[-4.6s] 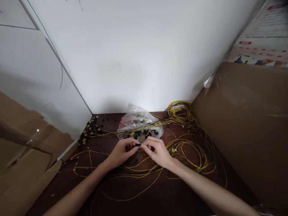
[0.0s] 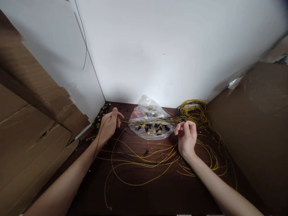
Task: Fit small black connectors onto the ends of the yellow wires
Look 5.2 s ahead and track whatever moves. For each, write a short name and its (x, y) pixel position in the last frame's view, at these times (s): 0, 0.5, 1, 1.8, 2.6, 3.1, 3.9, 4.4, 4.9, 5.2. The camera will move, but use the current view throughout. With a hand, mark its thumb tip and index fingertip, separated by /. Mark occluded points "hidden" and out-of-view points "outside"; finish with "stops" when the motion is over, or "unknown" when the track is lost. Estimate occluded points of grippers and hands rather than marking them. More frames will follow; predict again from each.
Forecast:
thin black wire: (110, 117) (108, 116) (104, 119) (140, 139) (139, 138) (139, 139) (139, 138) (139, 136) (137, 136) (136, 140)
small black connector: (184, 121) hidden hidden (154, 139) (151, 138) (150, 141) stops
left hand: (118, 108)/(124, 120) (119, 107)/(126, 119) (119, 109)/(125, 116) (153, 141)/(153, 146) (152, 134)/(147, 147) (151, 135)/(145, 148) (152, 134)/(146, 149) (152, 140)/(153, 140) (151, 137)/(150, 138) (152, 139)/(152, 140)
right hand: (186, 123)/(186, 125) (189, 122)/(189, 124) (182, 123)/(182, 125) (159, 140)/(158, 140) (163, 136)/(162, 138) (155, 145)/(153, 146) (155, 144)/(154, 146) (155, 141)/(155, 144) (160, 136)/(159, 137) (156, 143)/(154, 143)

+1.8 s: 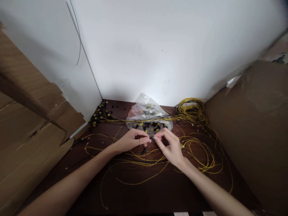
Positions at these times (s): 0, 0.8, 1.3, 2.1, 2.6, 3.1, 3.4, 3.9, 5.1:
left hand: (150, 140)/(150, 145) (149, 133)/(144, 146) (149, 134)/(143, 147) (149, 133)/(143, 147) (150, 139)/(151, 138) (149, 136)/(148, 137) (149, 138)/(149, 139) (149, 140)/(149, 139) (149, 142)/(149, 141)
right hand: (156, 138)/(155, 139) (160, 135)/(159, 137) (152, 144)/(150, 145) (152, 143)/(151, 144) (152, 140)/(152, 143) (158, 135)/(156, 135) (153, 141)/(151, 141) (157, 138)/(157, 140) (156, 140)/(157, 144)

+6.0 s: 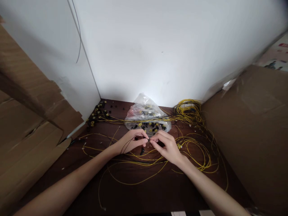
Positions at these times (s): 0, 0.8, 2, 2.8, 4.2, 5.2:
thin black wire: (131, 139) (131, 140) (131, 141) (132, 137) (132, 134) (131, 133)
small black connector: (149, 140) (149, 140) (149, 141) (149, 140) (144, 130) (145, 133)
left hand: (148, 141)/(148, 140) (148, 141)/(148, 141) (148, 142)/(148, 141) (149, 141)/(148, 142) (145, 133)/(144, 135) (145, 132)/(144, 140)

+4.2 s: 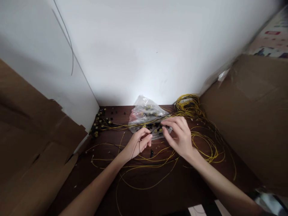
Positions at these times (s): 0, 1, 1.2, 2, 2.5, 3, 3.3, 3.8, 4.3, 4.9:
small black connector: (151, 133) (152, 135) (152, 136) (153, 134) (153, 133) hidden hidden hidden (153, 131) (173, 113)
left hand: (153, 135)/(151, 137) (152, 134)/(152, 142) (151, 133)/(153, 136) (152, 133)/(150, 134) (154, 135)/(153, 133) (154, 136)/(153, 135) (156, 137)/(155, 141) (155, 136)/(156, 140) (155, 134)/(152, 131) (153, 135)/(153, 136)
right hand: (165, 130)/(162, 125) (155, 135)/(160, 140) (155, 139)/(156, 139) (157, 135)/(156, 135) (155, 136)/(155, 137) (159, 132)/(160, 136) (156, 135)/(158, 138) (161, 128)/(163, 133) (157, 132)/(153, 131) (176, 114)/(174, 115)

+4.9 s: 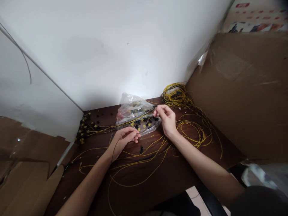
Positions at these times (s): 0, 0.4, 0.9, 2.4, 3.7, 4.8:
thin black wire: (124, 136) (119, 133) (125, 123) (125, 134) (124, 135) (124, 142)
small black connector: (155, 107) (162, 106) (170, 105) (137, 128) hidden hidden
left hand: (138, 133)/(139, 134) (130, 125)/(131, 139) (101, 116)/(111, 122) (136, 132)/(138, 125) (138, 132)/(138, 130) (138, 133)/(138, 141)
right hand: (158, 108)/(157, 109) (164, 105)/(164, 107) (171, 104)/(172, 109) (142, 130)/(141, 131) (141, 132)/(141, 134) (141, 132)/(140, 134)

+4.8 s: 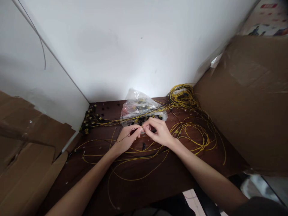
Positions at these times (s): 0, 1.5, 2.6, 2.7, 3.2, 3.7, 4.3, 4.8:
right hand: (145, 128)/(144, 130) (145, 129)/(143, 131) (147, 125)/(146, 126) (144, 128)/(144, 129) (143, 129)/(144, 132) (146, 126)/(147, 129) (143, 129)/(144, 132) (145, 126)/(150, 134)

